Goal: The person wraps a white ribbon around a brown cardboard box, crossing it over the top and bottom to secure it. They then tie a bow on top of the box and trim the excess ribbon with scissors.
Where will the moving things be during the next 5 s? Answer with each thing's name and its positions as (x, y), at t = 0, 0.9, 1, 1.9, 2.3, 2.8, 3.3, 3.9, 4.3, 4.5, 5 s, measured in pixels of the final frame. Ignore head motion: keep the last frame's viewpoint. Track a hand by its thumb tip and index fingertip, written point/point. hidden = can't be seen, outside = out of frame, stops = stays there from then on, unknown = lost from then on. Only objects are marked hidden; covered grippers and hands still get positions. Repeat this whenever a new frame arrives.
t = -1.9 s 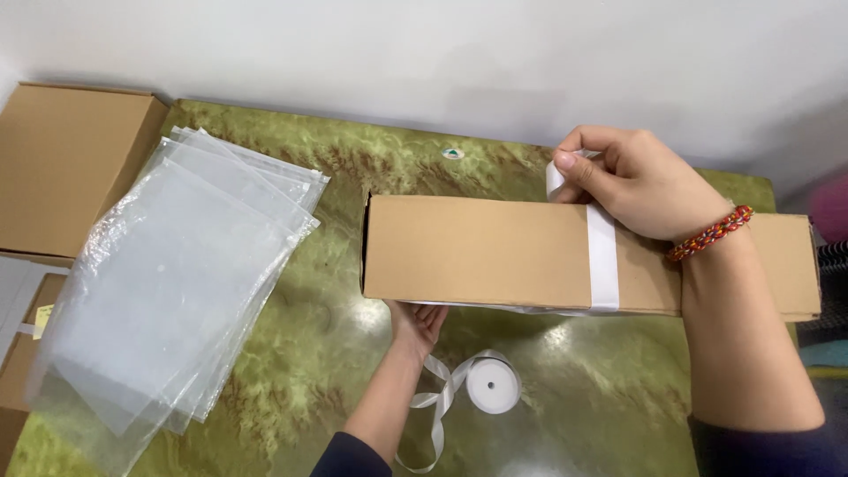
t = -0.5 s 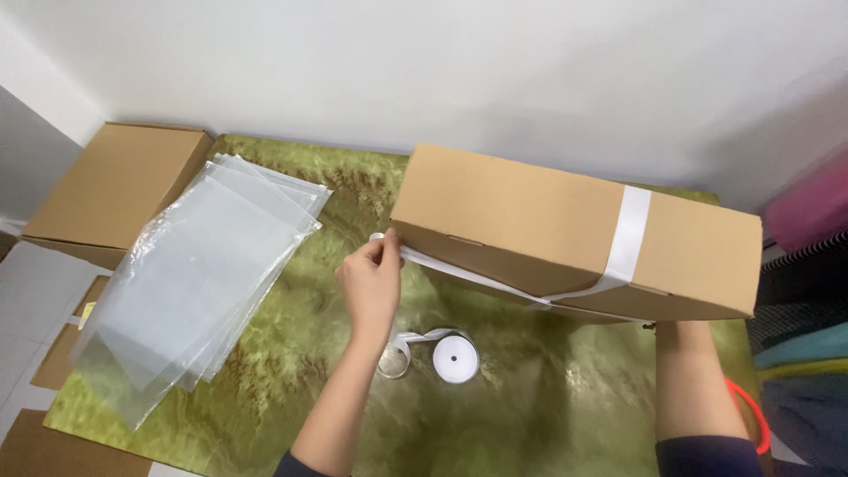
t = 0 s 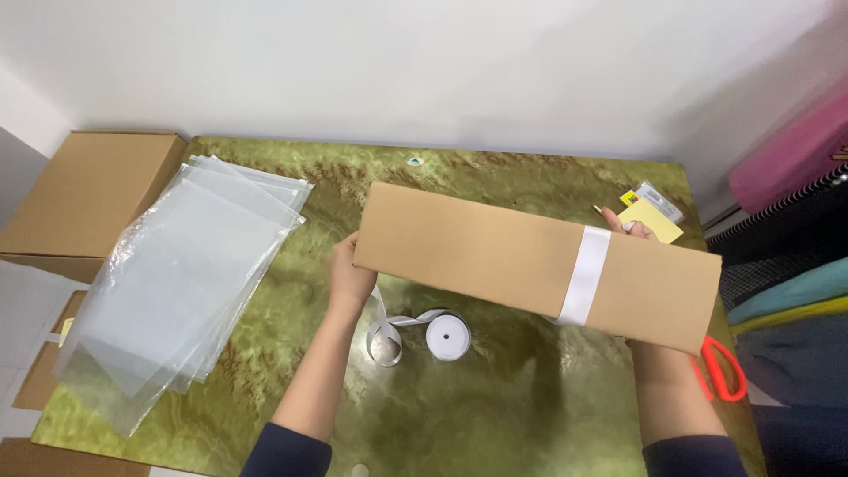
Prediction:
brown cardboard box: (537, 268) (517, 373) (535, 380) (552, 381) (552, 381) (541, 387) (568, 358) (573, 327) (587, 322) (587, 322) (545, 333)
white ribbon: (584, 274) (551, 376) (570, 382) (588, 348) (589, 337) (576, 350) (592, 315) (608, 300) (613, 296) (615, 296) (571, 314)
white ribbon spool: (448, 337) hidden hidden hidden hidden hidden hidden hidden hidden hidden (384, 310)
left hand: (378, 246)/(383, 240) (423, 348)/(409, 328) (432, 354)/(424, 332) (586, 339)/(598, 338) (614, 363)/(614, 339) (427, 371)/(434, 318) (464, 351)/(464, 330) (483, 324)/(483, 310) (506, 356)/(514, 323) (512, 355)/(513, 321) (385, 338)/(379, 315)
right hand: (641, 228)/(631, 229) (659, 339)/(648, 339) (672, 341)/(665, 348) (571, 372)/(583, 367) (566, 357)/(575, 354) (573, 339)/(585, 359) (605, 288)/(618, 311) (633, 271)/(645, 296) (636, 260)/(661, 285) (637, 261)/(666, 286) (578, 282)/(602, 305)

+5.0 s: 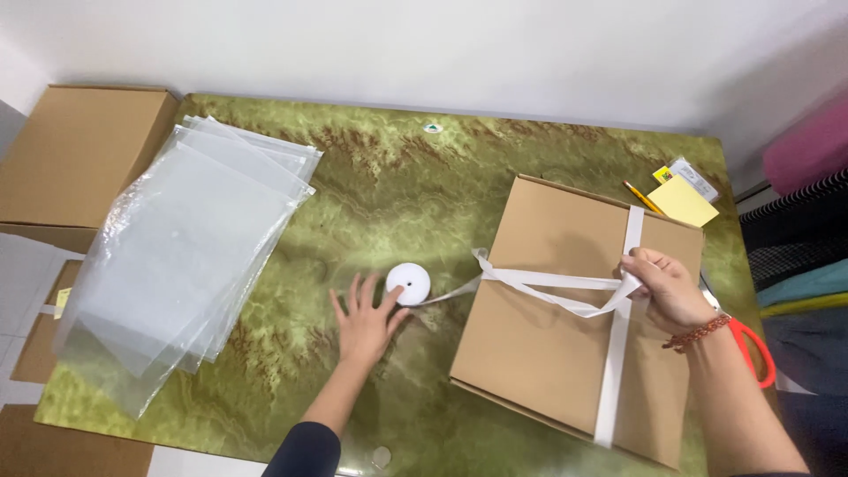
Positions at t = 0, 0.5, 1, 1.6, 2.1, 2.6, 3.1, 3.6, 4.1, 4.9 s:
brown cardboard box: (583, 311) (530, 340) (552, 329) (547, 330) (547, 330) (547, 330) (547, 330) (534, 331) (528, 306) (530, 300)
white ribbon: (610, 291) (545, 327) (577, 314) (589, 322) (586, 332) (591, 354) (572, 346) (572, 346) (572, 346) (564, 307)
white ribbon spool: (408, 284) (307, 274) (297, 275) stops
left hand: (407, 312)/(401, 288) (341, 293)/(313, 277) (457, 360)/(420, 297) (566, 336)/(562, 305) (577, 310)/(590, 309) (442, 310)/(466, 287) (401, 315)/(400, 286) (452, 336)/(437, 329) (446, 319)/(429, 311) (454, 300)/(432, 298)
right hand: (623, 259)/(649, 284) (526, 297)/(558, 309) (568, 279)/(585, 301) (571, 288)/(585, 310) (600, 312)/(617, 319) (693, 358)/(705, 368) (647, 379)/(680, 355) (573, 411)/(603, 396) (626, 396)/(666, 385) (552, 404)/(558, 406)

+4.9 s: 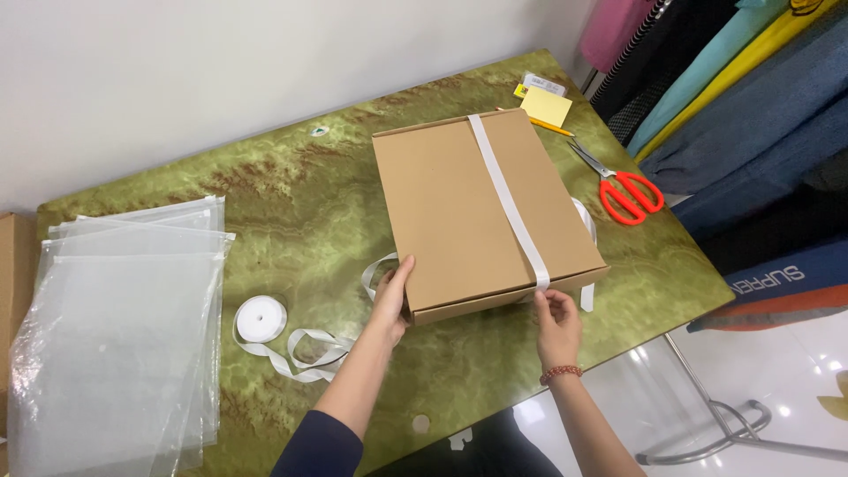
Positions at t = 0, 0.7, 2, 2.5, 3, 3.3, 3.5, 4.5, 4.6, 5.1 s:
brown cardboard box: (480, 212) (476, 213) (465, 201) (463, 205) (468, 214) (473, 216) stops
white ribbon: (507, 201) (484, 216) (476, 216) (485, 204) (483, 192) (501, 217) (489, 210) (487, 224) (488, 220) (496, 220)
left hand: (421, 248)/(400, 265) (401, 265)/(409, 268) (396, 257)/(399, 255) (391, 259)/(396, 259) (396, 267)/(398, 265) (401, 266)/(401, 268) (404, 259)/(395, 267) (394, 273)/(399, 274) stops
right hand: (536, 293)/(541, 294) (493, 323)/(493, 324) (454, 127)/(472, 121) (457, 97)/(459, 100) (445, 73)/(457, 79) (462, 153)/(470, 131) (501, 188)/(504, 176) (607, 165)/(613, 171) (612, 164)/(617, 171) (601, 242)/(613, 207)

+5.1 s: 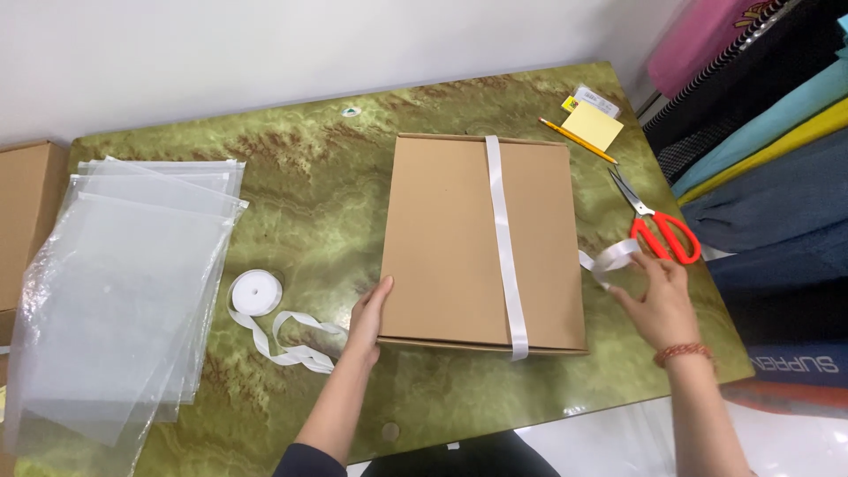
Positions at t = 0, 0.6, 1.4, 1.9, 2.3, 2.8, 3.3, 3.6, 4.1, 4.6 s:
white ribbon: (505, 244) (486, 243) (487, 242) (478, 240) (477, 241) (475, 242) (484, 242) (486, 243) (484, 235) (479, 237)
left hand: (390, 280)/(397, 281) (391, 278)/(364, 273) (395, 284)/(356, 270) (387, 281)/(351, 269) (391, 288)/(363, 267) (371, 254)/(376, 250) (351, 239)/(362, 228) (342, 235)/(353, 229) (412, 218)/(382, 198) (415, 211)/(385, 198)
right hand: (612, 292)/(634, 256) (483, 349)/(482, 353) (498, 163)/(503, 144) (473, 141)/(474, 137) (588, 190)/(586, 184) (602, 256)/(601, 254) (653, 240)/(644, 239) (658, 244)/(650, 233) (506, 167)/(507, 149) (483, 152)/(484, 133)

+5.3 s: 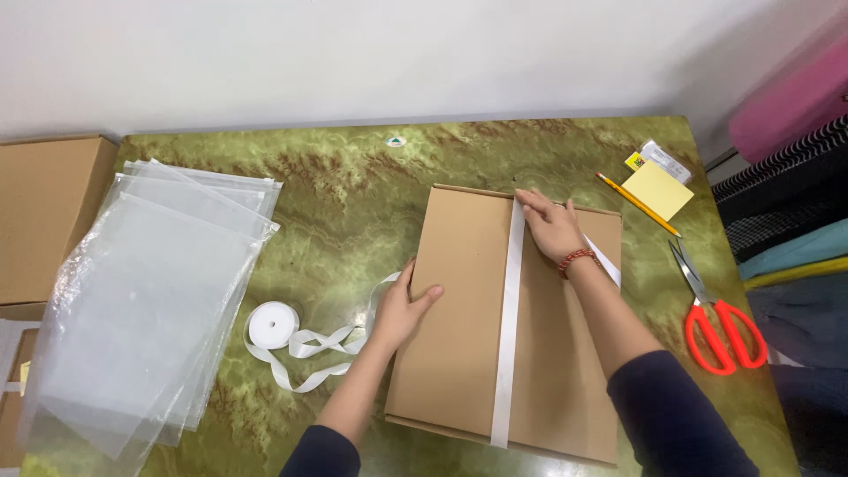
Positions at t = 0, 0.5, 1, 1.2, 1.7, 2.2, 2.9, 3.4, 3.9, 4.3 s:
brown cardboard box: (511, 315) (510, 311) (511, 312) (512, 313) (512, 315) (510, 313) (505, 343) stops
white ribbon: (510, 315) (511, 314) (509, 315) (511, 318) (511, 322) (508, 321) (518, 342) (517, 317) (511, 325) (513, 292)
left hand: (446, 292)/(419, 259) (355, 255)/(371, 253) (462, 297)/(409, 258) (460, 298)/(414, 267) (452, 297)/(408, 267) (450, 295)/(406, 266) (555, 305)/(554, 273) (533, 253)/(543, 294) (563, 254)/(592, 284) (545, 204)/(548, 213)
right hand: (526, 209)/(515, 192) (662, 334)/(668, 347) (671, 318)/(653, 323) (698, 314)/(676, 324) (732, 322)/(711, 342) (744, 326)/(727, 341) (513, 300)/(519, 323) (569, 275)/(571, 256) (515, 306)/(500, 307) (524, 281)/(499, 287)

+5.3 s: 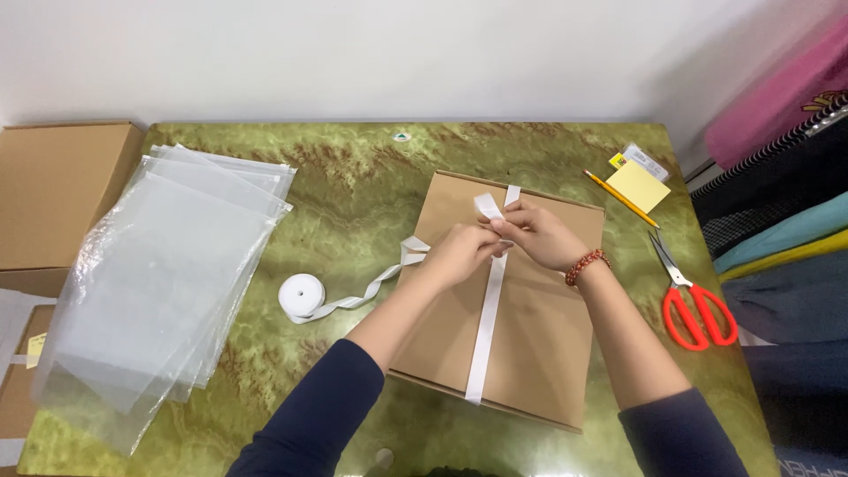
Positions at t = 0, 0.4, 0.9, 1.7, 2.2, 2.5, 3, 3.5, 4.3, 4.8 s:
white ribbon: (500, 256) (500, 255) (500, 251) (498, 245) (503, 249) (505, 249) (506, 260) (508, 251) (512, 230) (511, 220)
left hand: (503, 244)/(501, 256) (503, 246)/(496, 251) (503, 242)/(483, 231) (477, 261)/(478, 271) (499, 259)/(498, 228) (498, 255)/(501, 259) (481, 297)/(486, 301) (485, 259)/(482, 218) (530, 183)/(545, 188) (569, 253)/(566, 245)
right hand: (498, 223)/(493, 233) (490, 224)/(493, 245) (501, 221)/(499, 232) (514, 228)/(512, 232) (503, 244)/(508, 265) (519, 238)/(516, 249) (524, 256)/(515, 247) (539, 239)/(534, 239) (593, 197)/(590, 190) (550, 197)/(550, 199)

